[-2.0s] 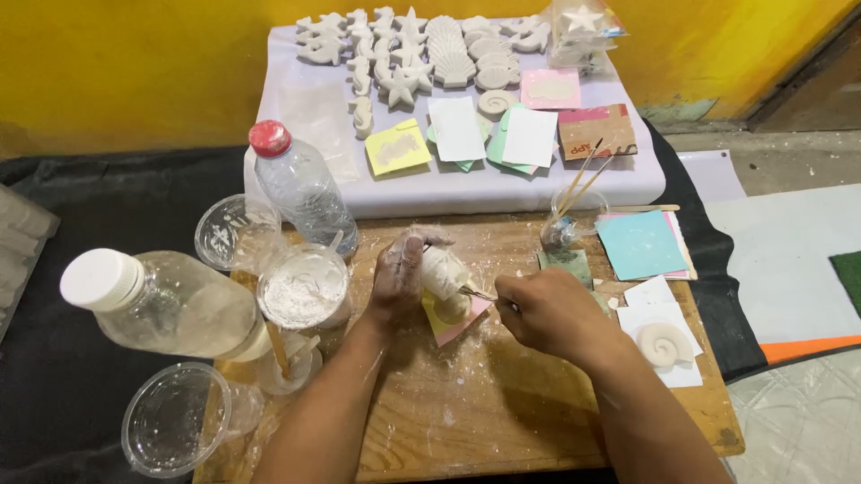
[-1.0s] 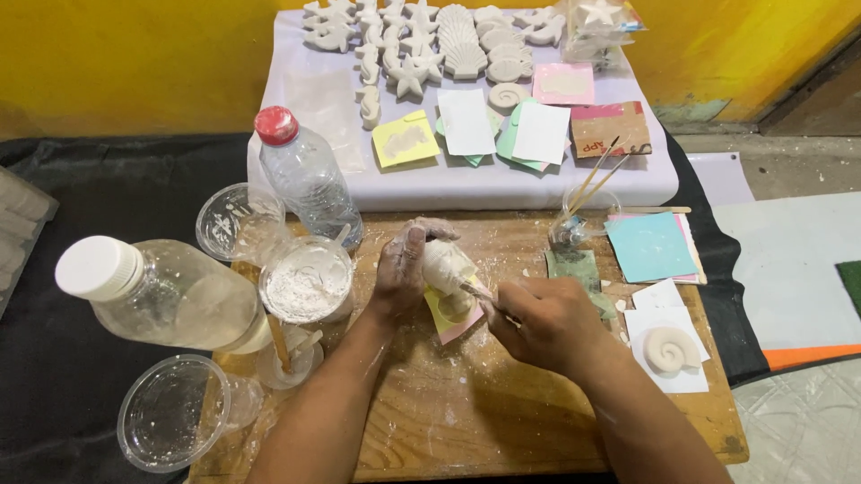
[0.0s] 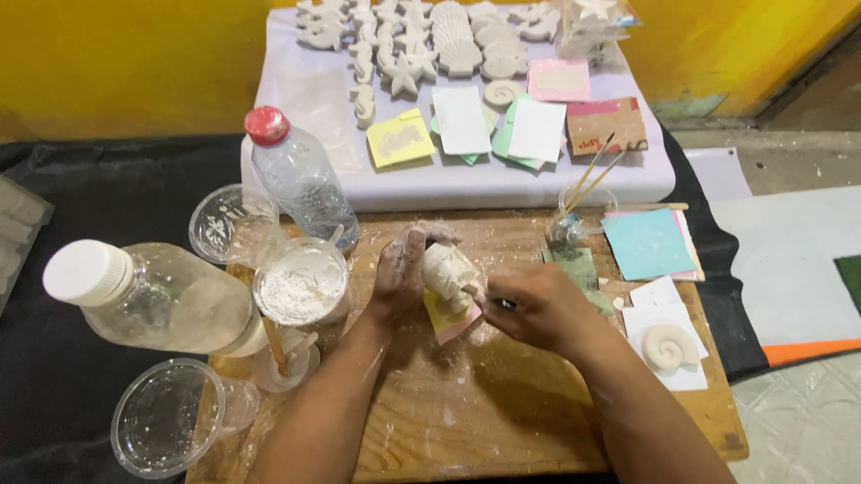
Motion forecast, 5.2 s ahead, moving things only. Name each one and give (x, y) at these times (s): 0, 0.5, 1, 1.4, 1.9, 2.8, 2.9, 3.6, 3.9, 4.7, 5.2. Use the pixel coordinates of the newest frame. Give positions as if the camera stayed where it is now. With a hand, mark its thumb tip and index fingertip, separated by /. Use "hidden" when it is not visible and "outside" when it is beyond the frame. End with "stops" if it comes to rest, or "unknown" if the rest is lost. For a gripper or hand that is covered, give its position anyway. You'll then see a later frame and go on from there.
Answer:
small plaster-coated plastic cup: (448, 270) (446, 267) (449, 270) (448, 269) (440, 263) (434, 256) (437, 260) (442, 267) (445, 271) (433, 257) (417, 244)
wooden stick and dark-handled tool bunch: (490, 298) (494, 297) (501, 294) (501, 294) (494, 297) (472, 302) (480, 297) (479, 303) (494, 289) (494, 296) (483, 292)
left hand: (418, 234)/(451, 239) (421, 237)/(452, 244) (424, 239)/(453, 247) (419, 236)/(452, 245) (407, 228)/(442, 234) (397, 226)/(439, 234) (399, 225)/(441, 235) (419, 235)/(455, 248) (412, 229)/(450, 241) (393, 224)/(435, 232) (352, 215)/(408, 213)
right hand: (487, 301)/(505, 311) (505, 307)/(513, 310) (507, 302)/(519, 310) (504, 302)/(513, 310) (508, 307)/(510, 307) (490, 314)/(485, 314) (495, 304)/(510, 317) (483, 307)/(495, 316) (493, 291)/(507, 301) (511, 309)/(512, 311) (500, 311)/(512, 313)

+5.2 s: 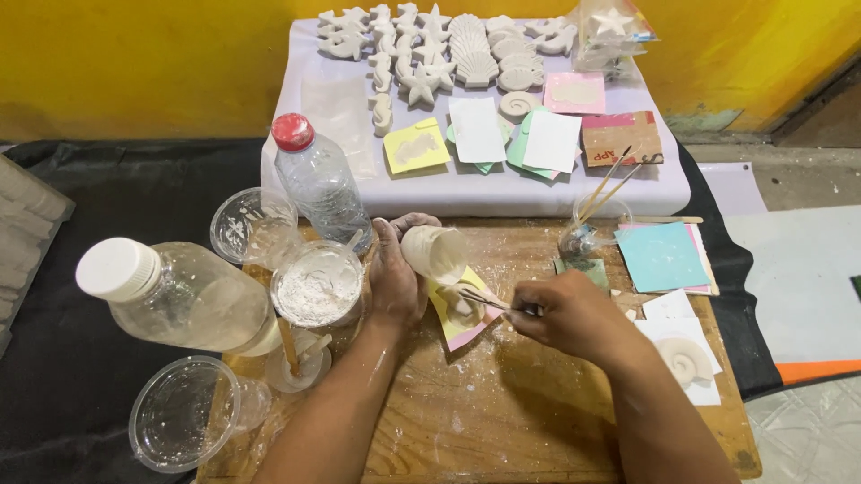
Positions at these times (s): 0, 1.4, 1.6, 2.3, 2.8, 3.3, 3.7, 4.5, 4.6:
wooden stick and dark-handled tool bunch: (496, 302) (496, 323) (500, 317) (496, 303) (492, 307) (497, 313) (500, 310) (494, 288) (493, 287)
right hand: (513, 322)/(525, 324) (513, 334)/(524, 336) (512, 329)/(524, 329) (504, 316)/(521, 319) (504, 323)/(514, 320) (514, 323)/(518, 325) (519, 309)/(521, 318) (515, 288)/(516, 302) (516, 284)/(519, 298)

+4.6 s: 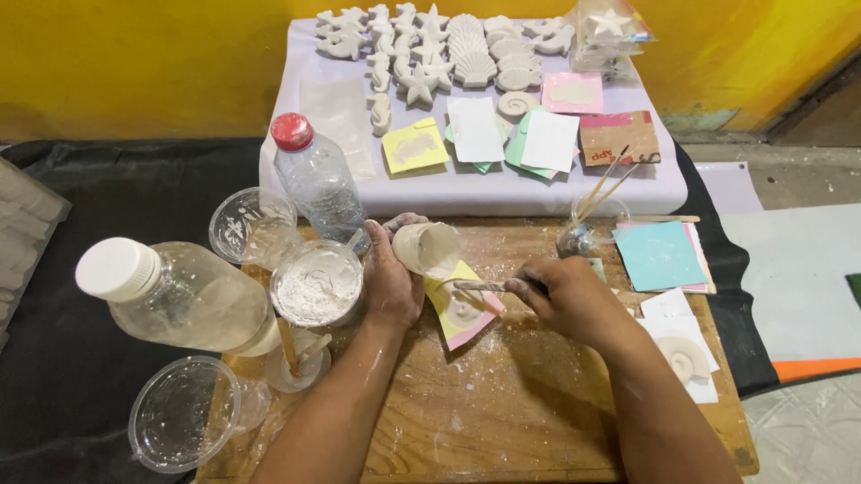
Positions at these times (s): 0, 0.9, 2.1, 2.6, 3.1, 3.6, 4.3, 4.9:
wooden stick and dark-handled tool bunch: (492, 286) (493, 293) (496, 290) (497, 299) (500, 304) (497, 289) (497, 300) (498, 302)

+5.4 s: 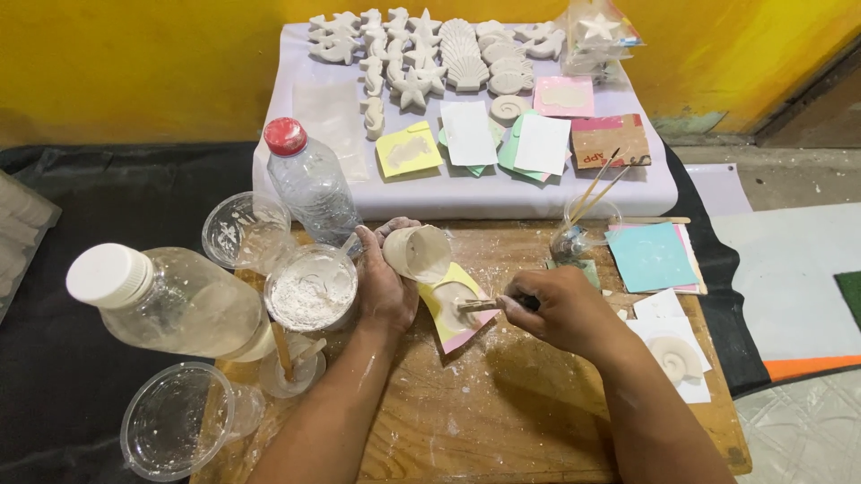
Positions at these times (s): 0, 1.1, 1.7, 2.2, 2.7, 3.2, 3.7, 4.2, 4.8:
small plaster-coated plastic cup: (417, 253) (418, 253) (418, 253) (417, 253) (418, 253) (421, 257) (437, 266) (441, 270) (446, 276)
wooden stick and dark-handled tool bunch: (495, 302) (485, 291) (485, 293) (488, 299) (492, 298) (494, 310) (481, 286) (490, 291) (482, 303)
left hand: (353, 229)/(402, 224) (353, 229)/(403, 222) (354, 229)/(404, 224) (353, 231)/(402, 224) (354, 230)/(403, 224) (356, 228)/(406, 225) (378, 229)/(432, 232) (389, 238)/(439, 244) (394, 243)/(450, 248)
right hand: (502, 302)/(514, 306) (491, 292)/(500, 296) (491, 294)/(500, 297) (497, 300)/(507, 300) (500, 306)/(511, 306) (499, 318)/(511, 312) (488, 292)/(489, 291) (493, 295)/(507, 309) (472, 314)/(483, 328)

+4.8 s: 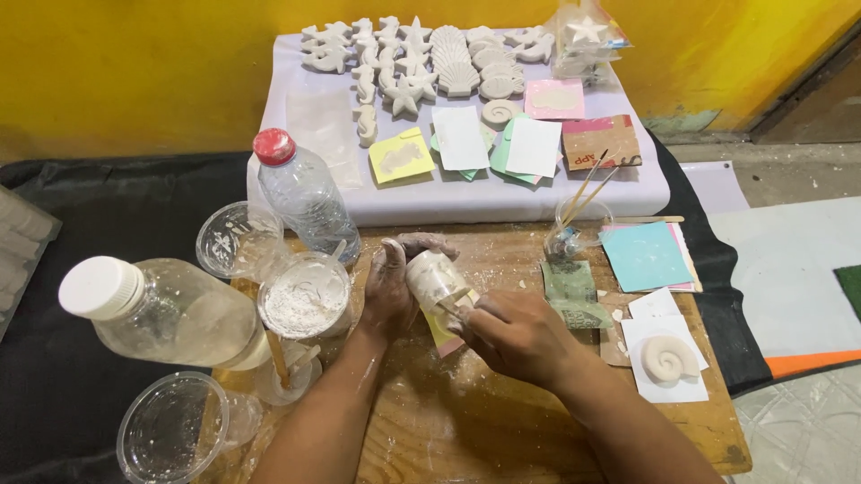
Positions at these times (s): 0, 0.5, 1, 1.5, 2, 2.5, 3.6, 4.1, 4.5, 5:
small plaster-coated plastic cup: (436, 281) (439, 281) (443, 283) (445, 278) (453, 285) (455, 286) (453, 288) (443, 279) stops
wooden stick and dark-handled tool bunch: (472, 307) (473, 302) (482, 299) (491, 281) (488, 287) (490, 292) (491, 290) (491, 294) (492, 291) (474, 305)
left hand: (383, 250)/(440, 253) (381, 246)/(442, 246) (390, 252)/(445, 246) (394, 243)/(446, 241) (414, 251)/(464, 257) (416, 249)/(459, 254) (413, 246)/(454, 250) (394, 241)/(447, 246) (396, 247)/(445, 254) (395, 246)/(447, 256)
right hand: (462, 317)/(473, 331) (477, 305)/(485, 315) (490, 302)/(497, 316) (500, 282)/(511, 299) (491, 289)/(499, 294) (493, 292)/(499, 300) (500, 288)/(494, 285) (504, 301)/(511, 309) (511, 295)/(520, 309) (484, 315)/(478, 323)

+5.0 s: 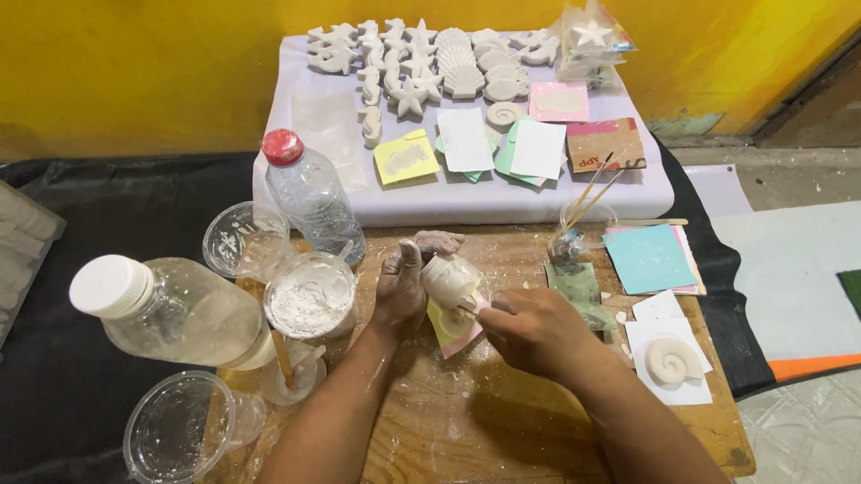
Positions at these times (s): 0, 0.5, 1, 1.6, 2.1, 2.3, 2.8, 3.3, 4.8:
wooden stick and dark-handled tool bunch: (479, 307) (488, 307) (499, 291) (499, 298) (499, 305) (495, 310) (503, 303) (506, 298) (500, 308)
left hand: (401, 247)/(452, 257) (403, 244)/(456, 256) (406, 248)/(453, 260) (404, 247)/(451, 260) (405, 241)/(455, 253) (414, 250)/(458, 261) (416, 258)/(457, 272) (411, 252)/(453, 263) (403, 246)/(449, 257)
right hand: (489, 316)/(483, 324) (495, 315)/(487, 315) (509, 300)/(516, 308) (518, 307)/(524, 317) (512, 310)/(513, 321) (503, 311)/(509, 323) (522, 309)/(516, 313) (524, 305)/(505, 302) (525, 313)/(514, 315)

